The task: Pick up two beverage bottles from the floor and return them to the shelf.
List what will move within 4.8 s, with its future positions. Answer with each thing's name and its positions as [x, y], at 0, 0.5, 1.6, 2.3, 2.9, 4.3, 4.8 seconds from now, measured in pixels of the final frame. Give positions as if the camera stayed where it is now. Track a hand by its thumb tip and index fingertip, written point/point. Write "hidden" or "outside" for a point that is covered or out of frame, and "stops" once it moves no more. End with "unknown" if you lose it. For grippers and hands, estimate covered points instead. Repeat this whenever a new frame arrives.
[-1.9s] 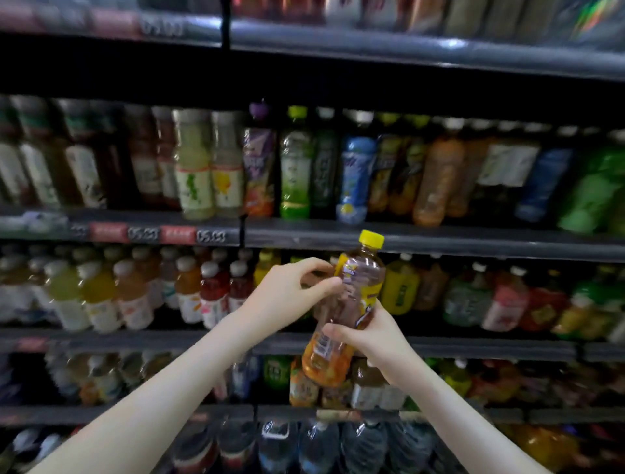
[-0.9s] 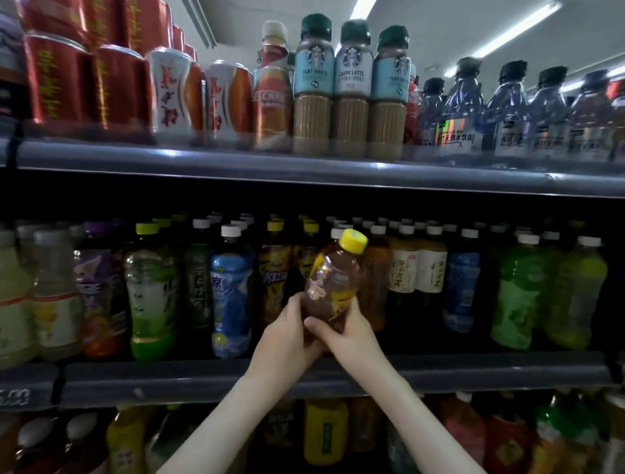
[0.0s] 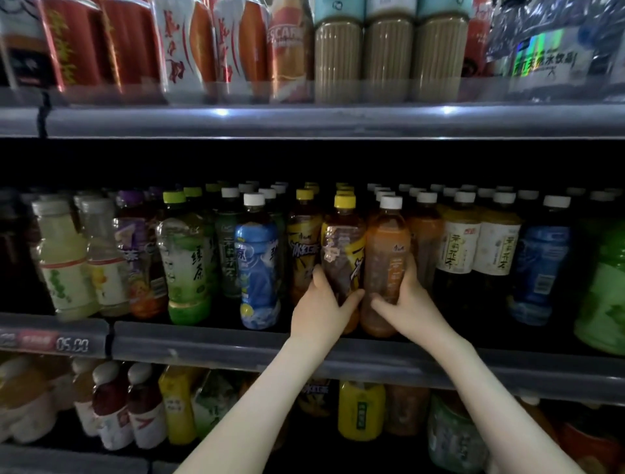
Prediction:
blue-label bottle with white cap: [257, 262] [257, 262] outside [583, 280] [558, 276] hidden hidden
left hand: [360, 287]/[317, 260] [271, 289]/[237, 243] outside outside/[570, 283] [602, 303]/[541, 280] outside outside
right hand: [366, 294]/[400, 246] [315, 320]/[337, 259] outside outside [619, 319]/outside outside outside

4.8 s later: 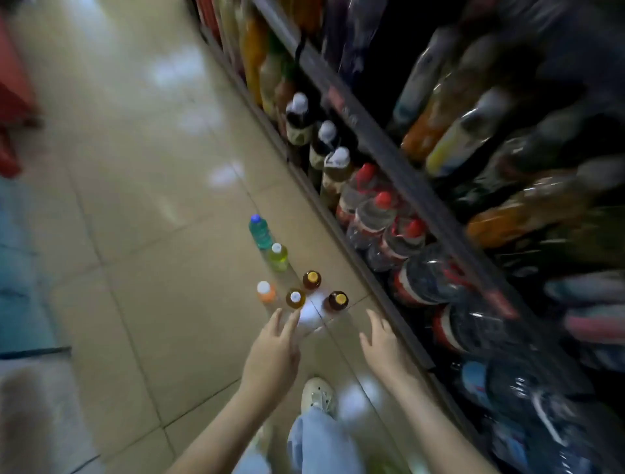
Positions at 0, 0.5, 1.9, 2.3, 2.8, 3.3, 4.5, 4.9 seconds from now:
pink-label dark juice bottle with yellow cap: [335, 302] [336, 303] [298, 254] outside hidden hidden hidden hidden
red-label Qoo juice bottle: [311, 281] [311, 281] [357, 264] outside hidden hidden hidden hidden
left hand: [289, 345]/[295, 307] [290, 321]/[296, 298] [309, 246]/[307, 248] unknown
right hand: [360, 328]/[367, 303] [334, 304]/[340, 299] [361, 258]/[373, 247] unknown

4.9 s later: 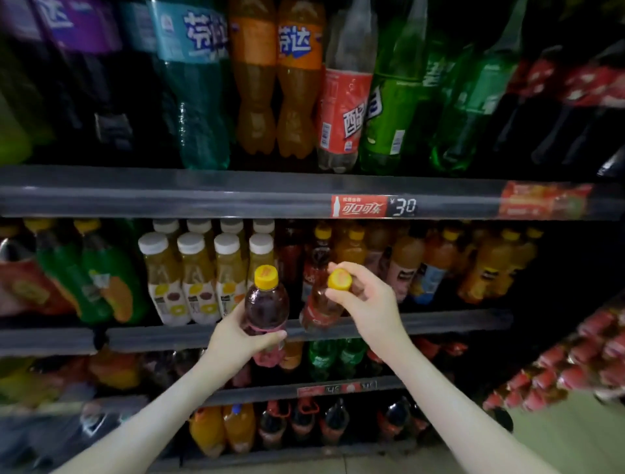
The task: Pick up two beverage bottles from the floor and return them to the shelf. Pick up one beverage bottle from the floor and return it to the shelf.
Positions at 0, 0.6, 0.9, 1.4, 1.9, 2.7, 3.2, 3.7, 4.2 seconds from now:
pink-label dark juice bottle with yellow cap: [267, 315] [227, 324] [229, 308] [237, 297] [343, 297] [485, 289] [475, 276] [468, 269] [467, 267]
red-label Qoo juice bottle: [325, 300] [299, 282] [294, 276] [292, 268] stops
left hand: [287, 334]/[268, 302] [254, 327]/[223, 301] [256, 314]/[225, 289] [261, 311]/[235, 285] [357, 326]/[338, 294] [374, 319]/[386, 283] [408, 296]/[426, 254] [410, 312]/[416, 263] [411, 318]/[417, 275]
right hand: [327, 293]/[331, 269] [300, 260]/[301, 237] [298, 293]/[291, 236] [302, 288]/[284, 237] [335, 314]/[347, 277] [472, 288]/[503, 273] [462, 272]/[489, 260] [464, 295]/[481, 248] [451, 310]/[470, 262]

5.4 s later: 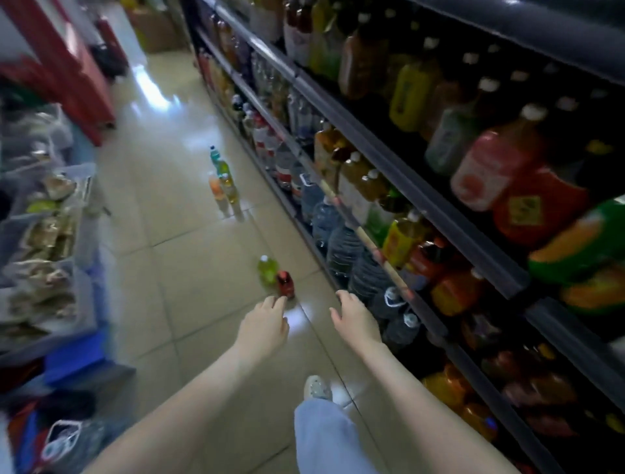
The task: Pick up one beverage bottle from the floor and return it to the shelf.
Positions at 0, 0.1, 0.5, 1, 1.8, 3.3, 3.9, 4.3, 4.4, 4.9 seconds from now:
large red-label tea bottle with red cap: [285, 284] [285, 284] [285, 284] [282, 281] [262, 171] [295, 83] [284, 52] [291, 67] [291, 72] [302, 156]
left hand: [286, 315]/[285, 293] [263, 276]/[262, 260] [239, 248]/[240, 240] [250, 268]/[252, 263] [247, 167]/[259, 156] [264, 58]/[285, 52] [271, 23]/[281, 3] [263, 55]/[287, 40] [258, 58]/[287, 43] [260, 130]/[293, 118]
right hand: [334, 307]/[337, 291] [312, 273]/[313, 261] [286, 248]/[291, 246] [274, 274]/[282, 270] [253, 138]/[256, 133] [269, 46]/[309, 37] [262, 21]/[296, 17] [266, 24]/[296, 23] [267, 30]/[295, 27] [273, 105]/[304, 112]

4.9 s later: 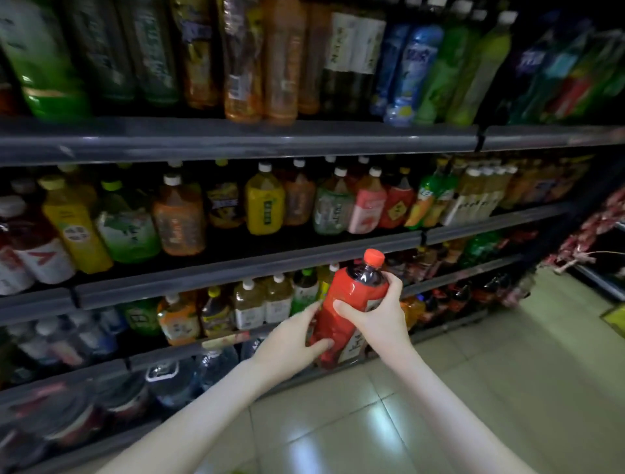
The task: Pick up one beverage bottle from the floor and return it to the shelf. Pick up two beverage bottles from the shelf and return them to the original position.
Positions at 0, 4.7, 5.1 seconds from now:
large red-label tea bottle with red cap: [352, 310] [212, 305] [216, 307]
large iced tea bottle with yellow cap: [216, 313] [152, 355] [155, 339]
left hand: [336, 338]/[329, 297] [144, 337]/[129, 334] [152, 316]/[137, 309]
right hand: [338, 305]/[379, 274] [195, 317]/[228, 295] [179, 345]/[173, 310]

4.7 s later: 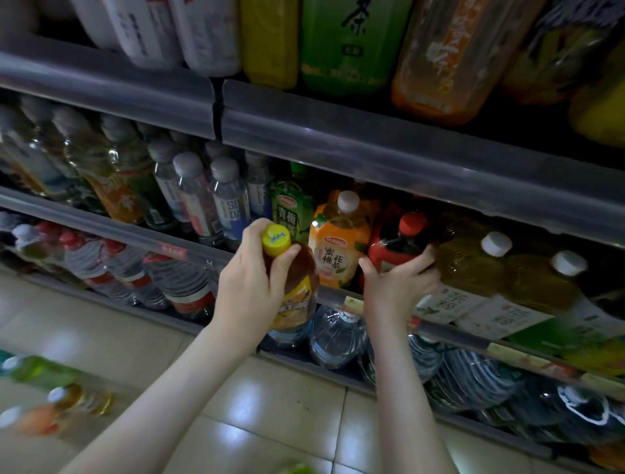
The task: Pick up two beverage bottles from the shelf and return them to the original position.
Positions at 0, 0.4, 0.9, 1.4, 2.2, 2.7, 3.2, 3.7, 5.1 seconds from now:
large red-label tea bottle with red cap: [395, 249] [411, 254] stops
large iced tea bottle with yellow cap: [289, 281] [316, 259] hidden outside [602, 20] outside stops
large orange-label tea bottle with white cap: [459, 54] [459, 54] [459, 54] [459, 54] [457, 50] [512, 43] outside outside outside
left hand: [290, 242]/[270, 224] [333, 198]/[306, 171] unknown
right hand: [362, 254]/[427, 246] [345, 293]/[362, 217] unknown

